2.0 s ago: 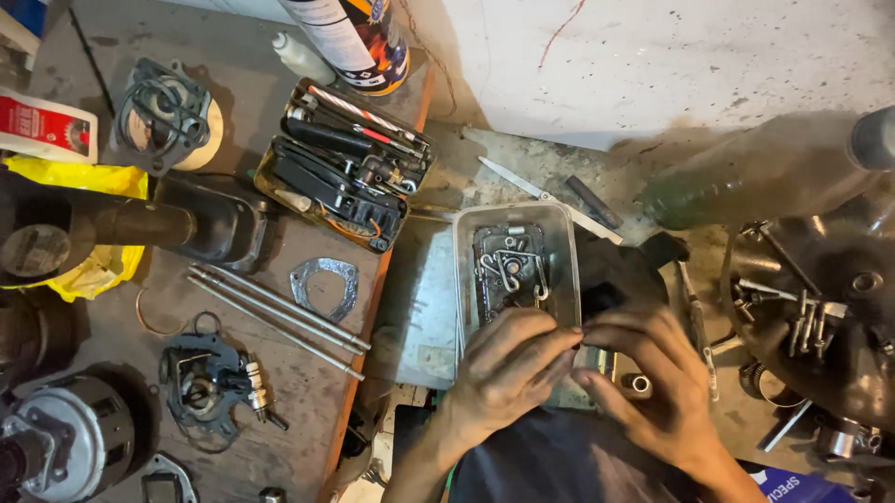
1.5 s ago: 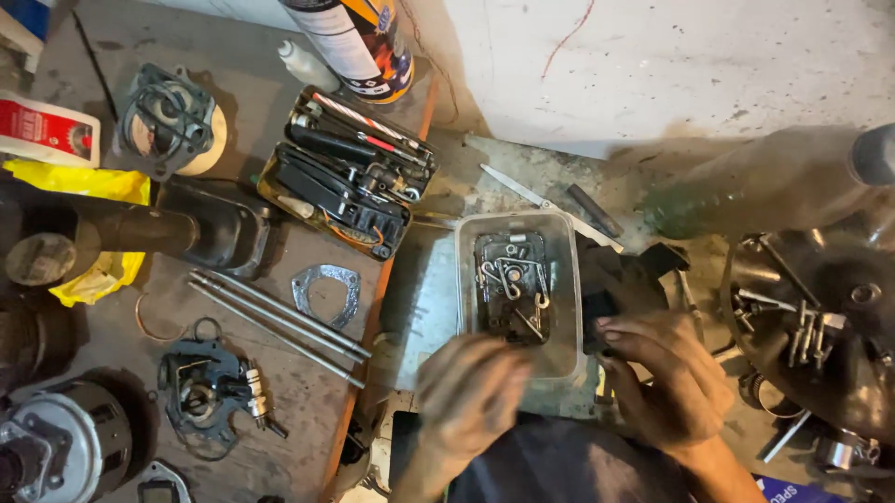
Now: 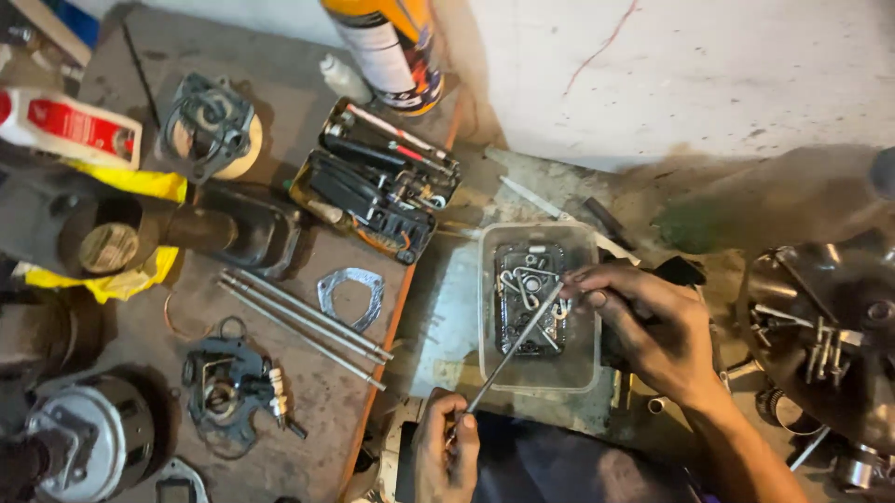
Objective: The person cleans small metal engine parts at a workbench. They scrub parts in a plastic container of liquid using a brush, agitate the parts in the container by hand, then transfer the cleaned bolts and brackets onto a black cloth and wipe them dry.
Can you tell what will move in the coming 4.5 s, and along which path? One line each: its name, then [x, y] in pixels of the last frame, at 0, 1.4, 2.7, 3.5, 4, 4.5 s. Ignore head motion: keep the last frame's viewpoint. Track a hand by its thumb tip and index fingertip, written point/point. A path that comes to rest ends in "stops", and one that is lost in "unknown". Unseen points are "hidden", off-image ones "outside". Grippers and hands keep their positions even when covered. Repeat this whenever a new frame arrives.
long metal stud rod: [515, 345] [562, 402] [292, 341] [290, 312] stops
left hand: [466, 414]/[461, 407] [463, 443]/[467, 408] [330, 418]/[300, 407] [502, 338]/[506, 322] [518, 286]/[552, 257] [494, 295]/[489, 278]
right hand: [595, 298]/[583, 283] [522, 470]/[490, 430] [398, 416]/[340, 395] [662, 346]/[660, 332] [655, 346]/[652, 334] [762, 281]/[784, 246]

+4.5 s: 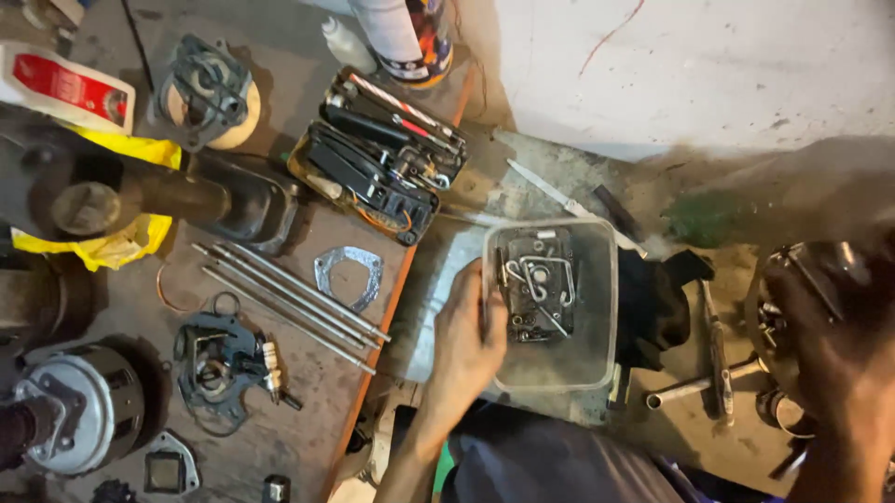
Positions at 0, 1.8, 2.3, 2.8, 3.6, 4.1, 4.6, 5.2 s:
clear plastic container: [550, 303] [554, 278] [555, 282] [551, 281] [563, 301] [578, 315] [548, 276] [540, 300]
large plastic bottle: [790, 203] hidden hidden hidden [747, 198] [788, 166] [733, 126] [775, 199]
bunch of small bolts and brackets: [538, 291] [544, 286] [550, 296] [550, 300] [551, 313] [562, 323] [544, 289] [535, 309]
left hand: [493, 296]/[488, 278] [507, 292]/[476, 235] [504, 288]/[473, 232] [498, 289]/[485, 255] [530, 321]/[505, 269] [539, 329]/[526, 248] [511, 295]/[495, 218] [504, 305]/[479, 238]

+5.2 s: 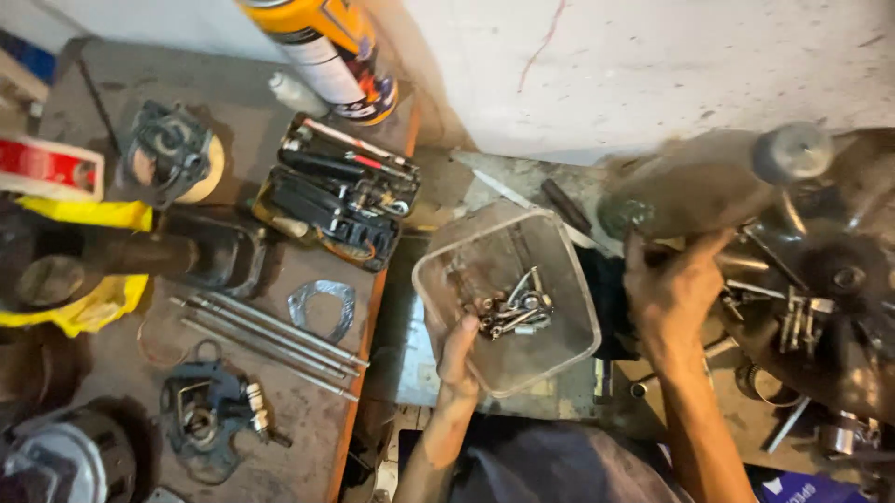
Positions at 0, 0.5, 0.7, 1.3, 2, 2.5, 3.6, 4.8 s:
clear plastic container: [508, 300] [540, 292] [542, 289] [493, 291] [499, 282] [507, 278] [504, 277] [485, 289]
bunch of small bolts and brackets: [512, 310] [522, 306] [521, 300] [510, 312] [505, 303] [498, 294] [497, 306] [501, 304]
left hand: [466, 308]/[441, 248] [478, 321]/[445, 250] [483, 327]/[442, 261] [478, 306]/[459, 240] [480, 304]/[461, 241] [474, 308]/[462, 250] [474, 306]/[494, 288] [474, 312]/[421, 248]
right hand: [635, 230]/[705, 208] [642, 263]/[714, 232] [631, 325]/[648, 296] [543, 345]/[507, 301] [525, 357]/[499, 324] [536, 338]/[515, 276] [543, 343]/[509, 291] [532, 347]/[517, 270]

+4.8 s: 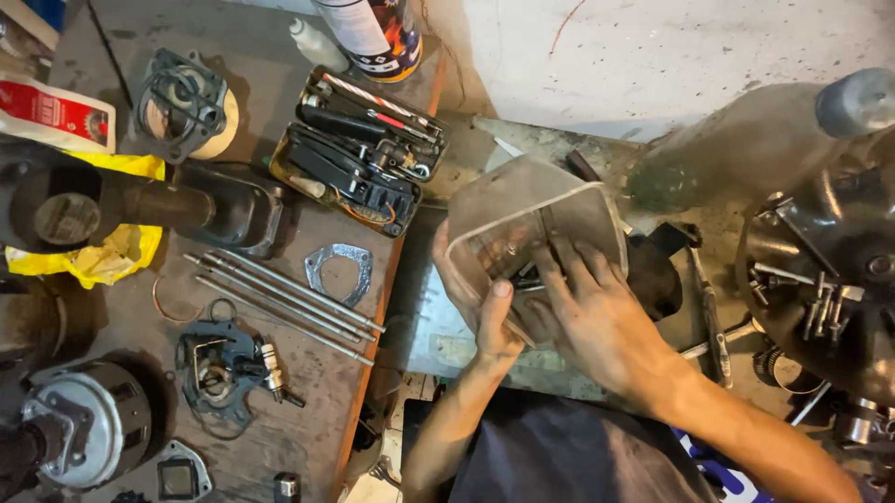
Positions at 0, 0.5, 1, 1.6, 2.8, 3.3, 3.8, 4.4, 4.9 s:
clear plastic container: [536, 251] [542, 257] [528, 257] [518, 273] [597, 270] stops
black cloth: [653, 275] [653, 275] [653, 275] [625, 279] [728, 339] [839, 276] [827, 301] [749, 368] [688, 278]
yellow utility knife: hidden hidden [626, 352] [626, 352] [626, 352] [626, 352] [771, 378] [770, 332] [770, 332]
bunch of small bolts and brackets: [526, 279] [530, 301] [523, 284] [521, 300] hidden hidden [559, 293] stops
left hand: [504, 284]/[448, 216] [500, 267]/[471, 210] [491, 254]/[463, 208] [473, 273]/[461, 237] [630, 302]/[658, 266] [718, 296]/[713, 253] [755, 327]/[726, 294] [702, 382]/[674, 370] [625, 374]/[615, 350]
right hand: [554, 326]/[545, 246] [557, 343]/[528, 279] [567, 301]/[532, 254] [657, 306]/[654, 286] [847, 371]/[825, 331] [633, 384]/[657, 355] [742, 423]/[763, 407] [739, 417]/[740, 395] [759, 361]/[756, 332]

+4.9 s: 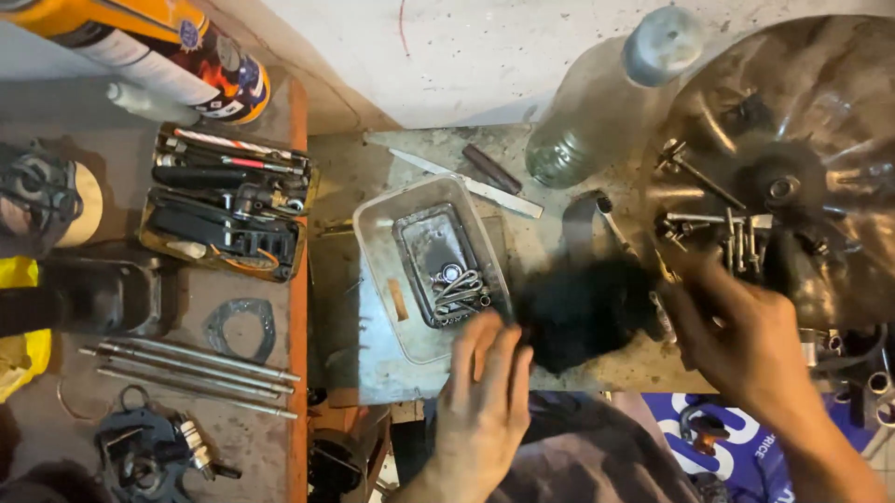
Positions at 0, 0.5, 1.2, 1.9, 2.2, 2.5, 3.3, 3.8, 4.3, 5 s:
clear plastic container: [432, 267] [432, 267] [403, 267] [419, 256] [414, 257] [416, 269] [413, 255] [428, 254] [395, 249] [414, 244]
bunch of small bolts and brackets: [459, 293] [459, 293] [441, 276] [417, 278] [422, 303] [420, 308] [475, 266] stops
left hand: [535, 357]/[520, 336] [548, 364]/[525, 342] [367, 354]/[384, 286] [422, 332]/[408, 270] [410, 324]/[401, 265] [407, 321]/[393, 274] [412, 310]/[389, 265] [426, 318]/[395, 263] [408, 323]/[382, 266] [410, 311]/[386, 261]
right hand: [669, 307]/[662, 280] [597, 316]/[600, 294] [548, 312]/[544, 288] [474, 326]/[439, 293] [470, 341]/[446, 299] [488, 337]/[452, 311] [575, 274]/[554, 240] [511, 321]/[461, 279] [449, 369]/[424, 320] [498, 332]/[464, 309]

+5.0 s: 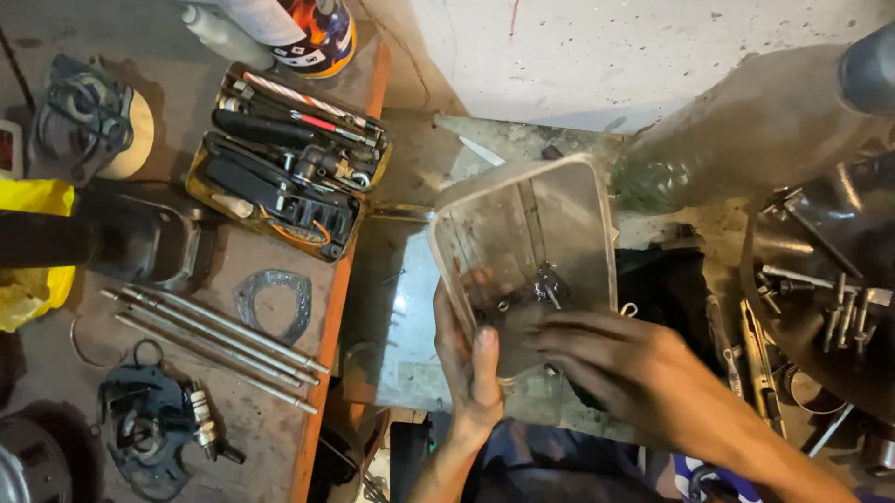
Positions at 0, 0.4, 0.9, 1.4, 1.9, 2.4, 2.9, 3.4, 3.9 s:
clear plastic container: [524, 265] [496, 253] [528, 256] [539, 289] [540, 284] [550, 276] [512, 273] [548, 283] [564, 273]
left hand: [485, 332]/[456, 266] [474, 323]/[442, 256] [505, 339]/[465, 271] [498, 358]/[461, 279] [491, 348]/[475, 275] [503, 341]/[486, 267] [475, 344]/[465, 270] [510, 353]/[464, 272] [522, 349]/[485, 272]
right hand: [577, 374]/[544, 340] [663, 343]/[652, 325] [570, 379]/[539, 339] [553, 417]/[508, 348] [533, 364]/[497, 323] [534, 358]/[513, 326] [665, 367]/[649, 341] [625, 357]/[620, 328] [542, 363]/[515, 328]

